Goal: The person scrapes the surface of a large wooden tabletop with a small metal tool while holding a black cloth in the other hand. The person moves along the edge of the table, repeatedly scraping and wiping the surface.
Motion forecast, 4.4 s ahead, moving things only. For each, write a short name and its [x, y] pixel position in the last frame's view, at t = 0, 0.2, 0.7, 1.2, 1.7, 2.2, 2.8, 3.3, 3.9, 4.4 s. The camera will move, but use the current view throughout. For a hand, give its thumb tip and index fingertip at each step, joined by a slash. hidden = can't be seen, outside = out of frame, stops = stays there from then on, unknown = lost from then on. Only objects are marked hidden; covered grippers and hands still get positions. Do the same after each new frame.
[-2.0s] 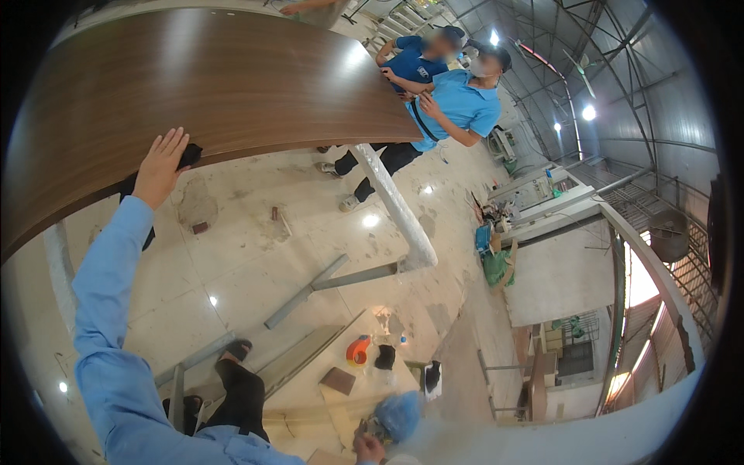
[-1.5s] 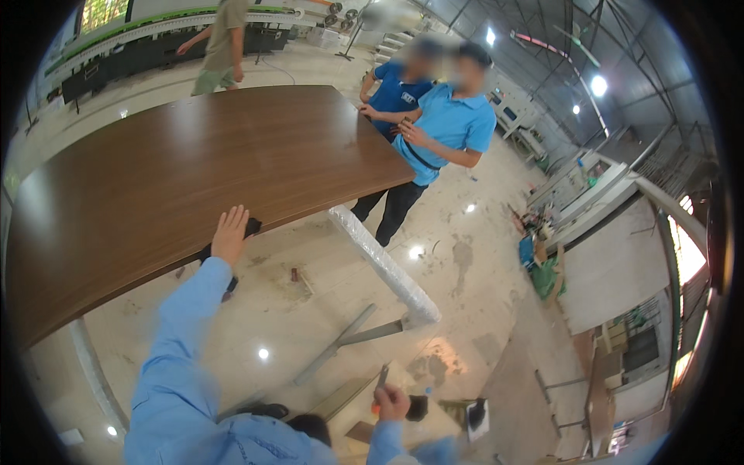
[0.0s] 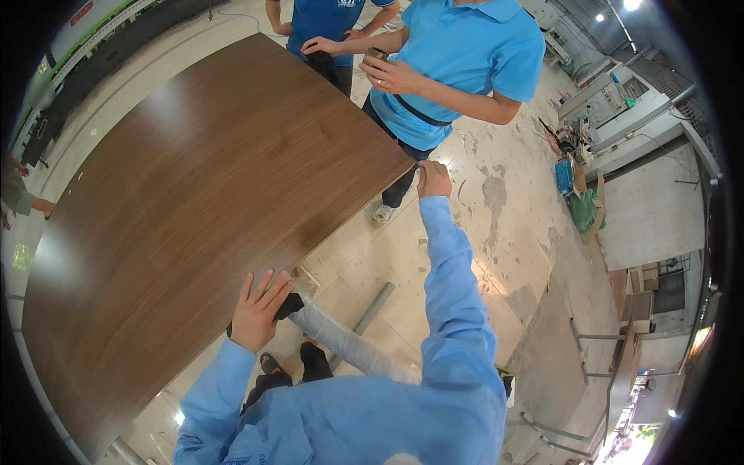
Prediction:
black cloth: [288, 305] [292, 308] [299, 316] [306, 320] [308, 322] [308, 322] [306, 323] [301, 320] stops
small metal scraper blade: [417, 166] [417, 170] [418, 178] [417, 189] [385, 225] [377, 232] [395, 214] [375, 228] [390, 212] hidden
left hand: [271, 313]/[291, 284] [276, 319]/[294, 290] [282, 327]/[300, 299] [287, 328]/[307, 303] [290, 333]/[310, 303] [292, 333]/[311, 303] [288, 329]/[308, 304] [282, 332]/[302, 303] stops
right hand: [423, 170]/[419, 166] [420, 173]/[418, 170] [422, 178]/[421, 176] [414, 200]/[411, 196] [392, 229]/[389, 224] [382, 238]/[377, 233] [396, 225]/[393, 220] [378, 234]/[375, 232] [395, 214]/[397, 211] [358, 261]/[354, 258]

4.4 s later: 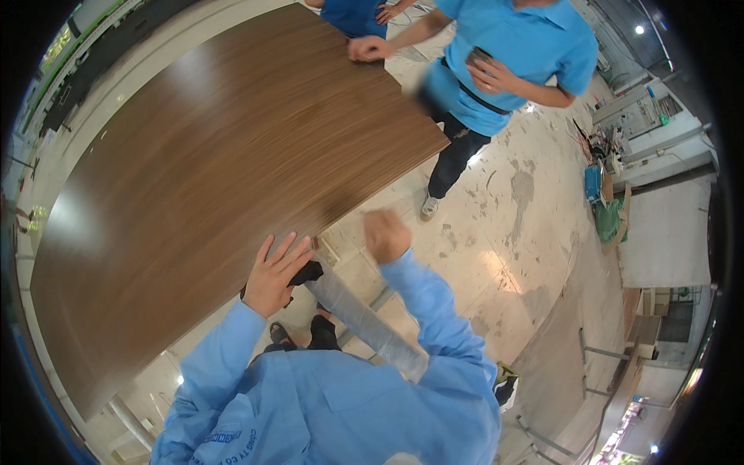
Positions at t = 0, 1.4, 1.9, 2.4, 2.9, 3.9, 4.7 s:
black cloth: [307, 273] [187, 334] [187, 336] [191, 343] [193, 349] [198, 353] [206, 359]
small metal scraper blade: hidden [369, 193] [398, 175] [403, 181] [362, 218] [314, 267] [337, 260]
left hand: [288, 285]/[315, 253] [164, 321]/[153, 301] [164, 322]/[153, 304] [167, 329]/[155, 311] [172, 334]/[158, 317] [181, 336]/[163, 321] [185, 343]/[170, 329]
right hand: [379, 217]/[375, 214] [376, 210]/[373, 207] [399, 185]/[396, 180] [406, 193]/[403, 190] [368, 228]/[365, 224] [323, 281]/[319, 277] [338, 276]/[340, 269]

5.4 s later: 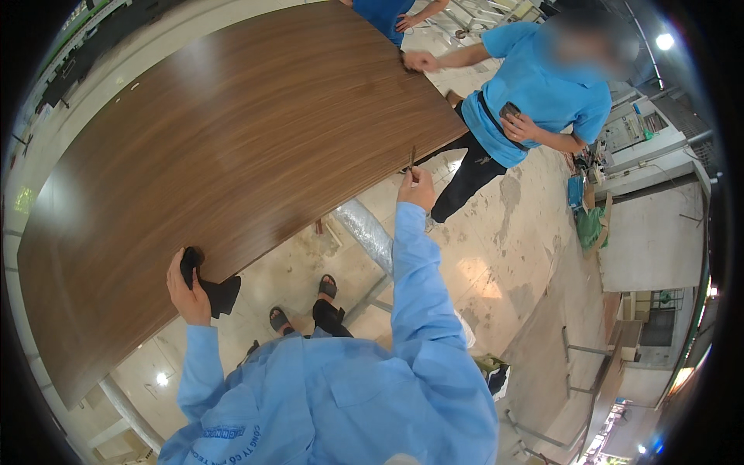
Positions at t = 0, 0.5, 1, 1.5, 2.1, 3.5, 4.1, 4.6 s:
black cloth: [215, 291] [199, 241] [300, 204] [406, 136] [297, 182] [274, 211] [280, 202] [199, 273]
small metal scraper blade: [413, 160] [383, 128] [418, 176] [415, 182] [433, 108] [428, 115] [393, 123] [378, 134]
left hand: [189, 271]/[181, 250] [177, 218]/[169, 194] [297, 172]/[317, 140] [424, 109]/[439, 90] [260, 187]/[283, 153] [248, 205]/[266, 164] [248, 210]/[262, 169] [175, 267]/[166, 229]
right hand: [407, 169]/[411, 170] [377, 134]/[383, 132] [409, 178]/[412, 180] [408, 183]/[411, 185] [431, 115]/[434, 113] [426, 122]/[427, 117] [389, 143]/[387, 134] [371, 149]/[373, 147]

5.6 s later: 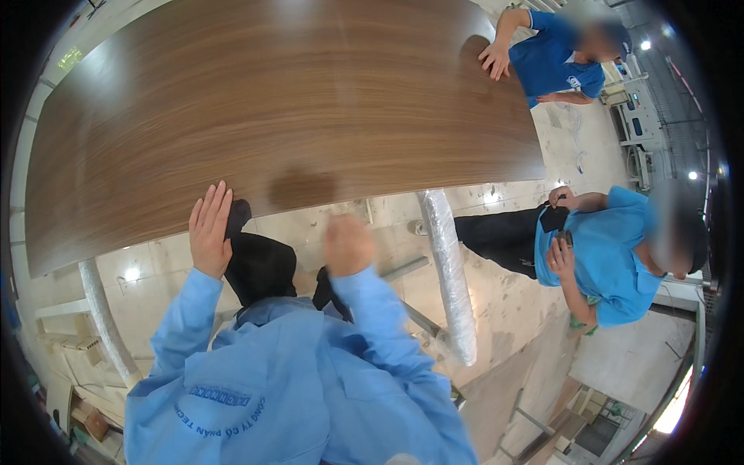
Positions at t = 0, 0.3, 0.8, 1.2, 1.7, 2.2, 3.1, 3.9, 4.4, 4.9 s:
black cloth: [251, 256] [254, 260] [253, 253] [332, 226] [193, 261] [180, 254] hidden [367, 197] [293, 251] [251, 241]
small metal scraper blade: [472, 180] [470, 179] [313, 238] [437, 189] [355, 198] [265, 212] [354, 206] [420, 220] [437, 186] [324, 215]
left hand: [222, 231]/[228, 190] [223, 229]/[233, 188] [248, 223]/[256, 184] [319, 210]/[335, 172] [168, 234]/[160, 204] [168, 233]/[160, 206] unknown
right hand: [350, 217]/[350, 216] [465, 193]/[466, 191] [316, 256]/[318, 248] [431, 200]/[435, 196] [310, 225]/[309, 220] [287, 229]/[285, 225] [338, 216]/[341, 213] [414, 233]/[419, 231] [432, 203]/[434, 196] [323, 230]/[323, 218]

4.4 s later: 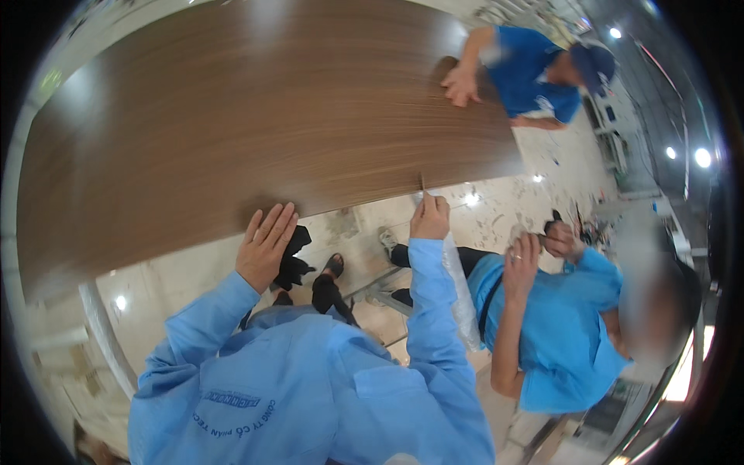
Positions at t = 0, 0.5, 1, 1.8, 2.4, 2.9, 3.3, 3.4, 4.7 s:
black cloth: [293, 258] [251, 251] [247, 270] [152, 281] [144, 273] [144, 281] [146, 286] [146, 286] [142, 279]
small metal scraper blade: [423, 186] [321, 221] [350, 208] [327, 216] [331, 223] [357, 220] [397, 206] [343, 224] [337, 225]
left hand: [276, 242]/[294, 214] [233, 256]/[243, 227] [221, 266]/[233, 230] [134, 270]/[127, 239] [125, 257]/[120, 233] [120, 265]/[116, 241] stops
right hand: [420, 202]/[421, 196] [321, 235]/[320, 224] [356, 219]/[358, 213] [334, 234]/[332, 226] [349, 234]/[349, 229] [359, 238]/[359, 230] [391, 224]/[392, 217] [344, 243]/[344, 231] [339, 235]/[342, 228]

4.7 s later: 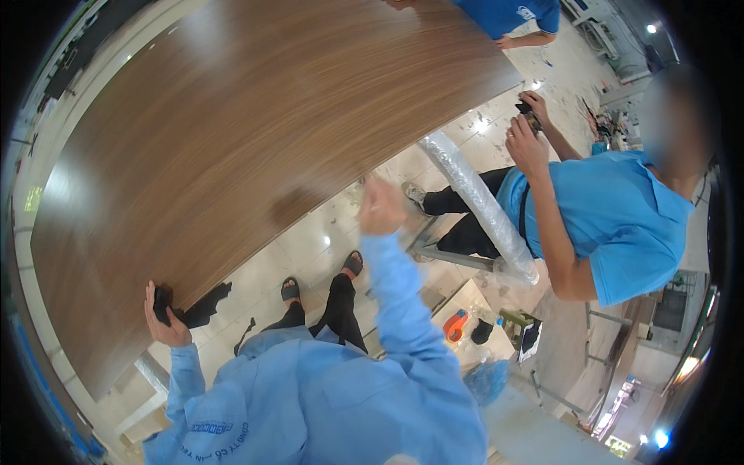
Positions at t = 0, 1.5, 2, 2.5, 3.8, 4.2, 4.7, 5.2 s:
black cloth: [192, 308] [191, 312] [190, 310] [188, 304] [192, 307] [231, 291] [302, 238] [321, 238]
small metal scraper blade: [363, 179] [412, 140] [360, 165] [368, 165] [390, 158] [415, 145] [424, 129] [423, 133]
left hand: [163, 304]/[154, 287] [166, 301]/[155, 284] [170, 300]/[158, 281] [173, 301]/[160, 280] [169, 298]/[158, 280] [217, 277]/[207, 240] [273, 225]/[284, 181] [306, 199]/[318, 155]
right hand: [369, 188]/[369, 180] [411, 159]/[409, 151] [359, 189]/[354, 181] [364, 184]/[364, 178] [380, 178]/[383, 172] [403, 162]/[406, 158] [425, 136]/[427, 132] [430, 147]/[434, 145]

